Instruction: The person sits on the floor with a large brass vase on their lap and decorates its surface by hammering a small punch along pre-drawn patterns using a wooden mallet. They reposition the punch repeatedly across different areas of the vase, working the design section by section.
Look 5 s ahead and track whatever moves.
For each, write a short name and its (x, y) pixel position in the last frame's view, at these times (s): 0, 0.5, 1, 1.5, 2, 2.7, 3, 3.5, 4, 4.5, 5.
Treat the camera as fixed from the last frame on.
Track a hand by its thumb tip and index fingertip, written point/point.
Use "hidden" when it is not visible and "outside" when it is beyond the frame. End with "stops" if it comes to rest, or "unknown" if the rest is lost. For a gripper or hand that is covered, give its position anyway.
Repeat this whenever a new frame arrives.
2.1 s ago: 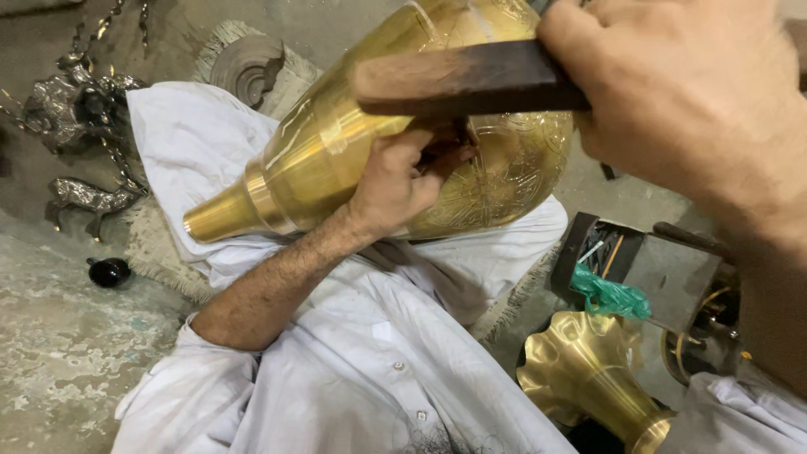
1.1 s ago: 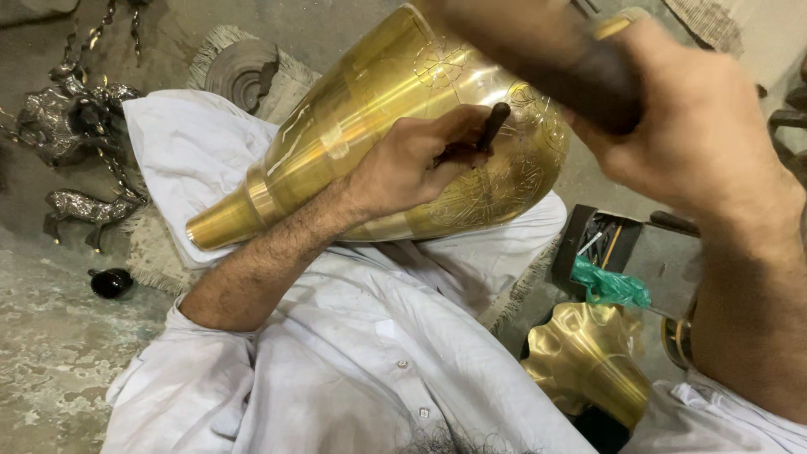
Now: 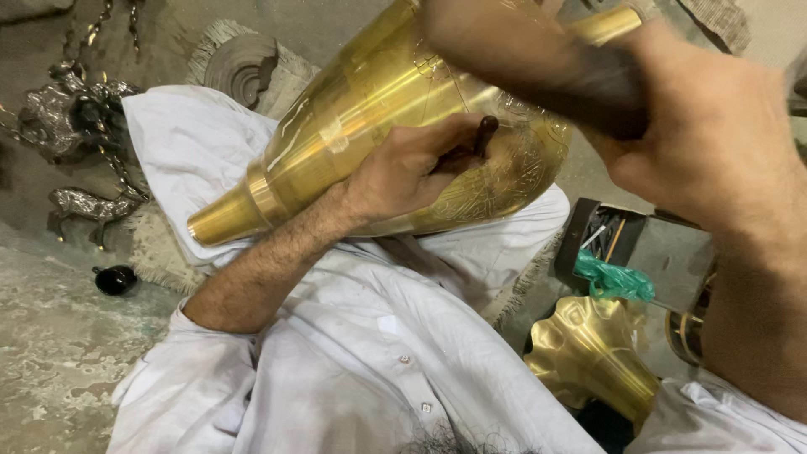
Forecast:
wooden mallet: (580, 78) (545, 106) (524, 240) (487, 243) (567, 318) (505, 239) (567, 261) (572, 272) (585, 252) (638, 196) (658, 143)
small metal punch: (484, 136) (497, 123) (512, 109) (516, 196) (508, 218) (498, 191) (515, 196) (524, 202) (546, 162) (552, 132) (548, 113)
large engraved brass vase: (410, 124) (410, 124) (440, 126) (430, 133) (435, 131) (426, 132) (439, 129) (448, 123) (470, 119) (466, 121) (445, 118)
left hand: (471, 169)/(483, 136) (449, 163)/(455, 140) (484, 143)/(520, 96) (481, 187)/(517, 198) (475, 202)/(507, 226) (466, 177)/(490, 188) (484, 183)/(523, 199) (487, 189)/(526, 203) (500, 169)/(554, 161) (503, 148)/(555, 126) (506, 137)/(544, 107)
right hand: (581, 118)/(609, 61) (582, 124)/(590, 74) (477, 257)/(491, 256) (455, 258)/(479, 259) (498, 256)/(531, 261) (485, 239)/(503, 241) (505, 246)/(521, 253) (503, 248)/(520, 255) (528, 238)/(548, 238) (581, 203)/(617, 182) (579, 177)/(610, 174)

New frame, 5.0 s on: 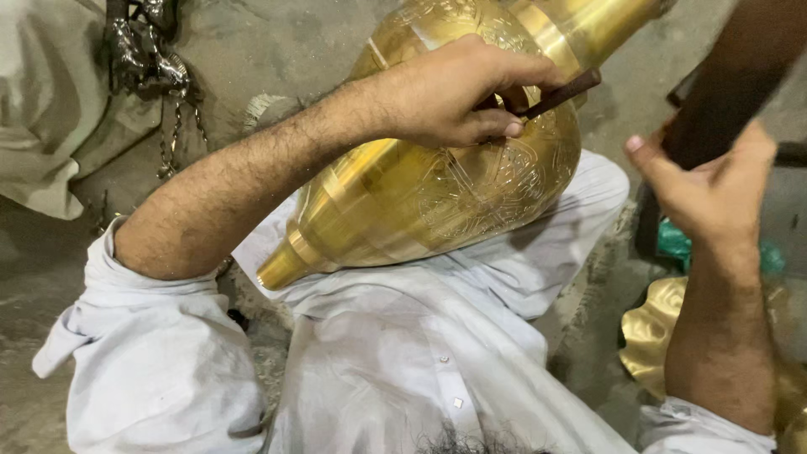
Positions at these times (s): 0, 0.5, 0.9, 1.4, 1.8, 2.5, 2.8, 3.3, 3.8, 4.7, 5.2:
wooden mallet: (731, 82) (740, 30) (756, 14) outside outside (751, 24) outside outside outside (497, 45) (519, 29)
small metal punch: (560, 96) (554, 79) (544, 69) (530, 67) (551, 64) (555, 65) (538, 65) (500, 74) (477, 87) (453, 107) (463, 104)
large engraved brass vase: (435, 141) (422, 149) (424, 155) (413, 164) stops
left hand: (519, 133)/(554, 91) (517, 122)/(554, 65) (519, 116)/(543, 54) (512, 114)/(522, 60) (529, 110)/(552, 50) (525, 114)/(540, 68) (518, 119)/(524, 65) (500, 123)/(489, 69) (477, 136)/(462, 88) (483, 138)/(453, 103) (484, 138)/(464, 101)
right hand: (632, 147)/(673, 134) (660, 115)/(697, 100) (672, 86)/(713, 57) (675, 61)/outside (757, 17)/outside (707, 46)/(734, 30) (686, 30)/(716, 25) (656, 9)/outside (618, 10)/outside (614, 33)/(619, 29) (602, 21)/(614, 26)

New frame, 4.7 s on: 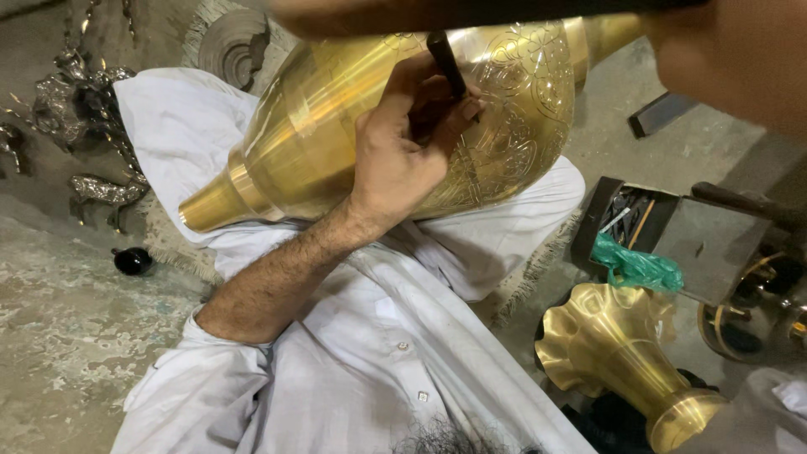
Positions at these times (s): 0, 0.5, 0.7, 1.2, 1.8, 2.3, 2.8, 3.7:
wooden mallet: (504, 13) (532, 2) (532, 13) (551, 6) (592, 26) (653, 63) (764, 102) (647, 126)
small metal punch: (448, 67) (459, 66) (466, 73) (480, 69) (507, 82) (537, 91) (542, 111) (528, 129)
left hand: (470, 109)/(450, 62) (470, 110)/(461, 63) (453, 117)/(456, 74) (467, 114)/(473, 60) (485, 113)/(503, 59) (495, 125)/(548, 63) (509, 143)/(551, 103) (514, 145)/(556, 113)
right hand: (619, 32)/(622, 30) (612, 16)/(621, 25) (622, 30)/(623, 18) (620, 40)/(630, 18) (631, 74)/(641, 12) (642, 106)/(685, 87) (657, 140)/(702, 124) (647, 154)/(690, 136)

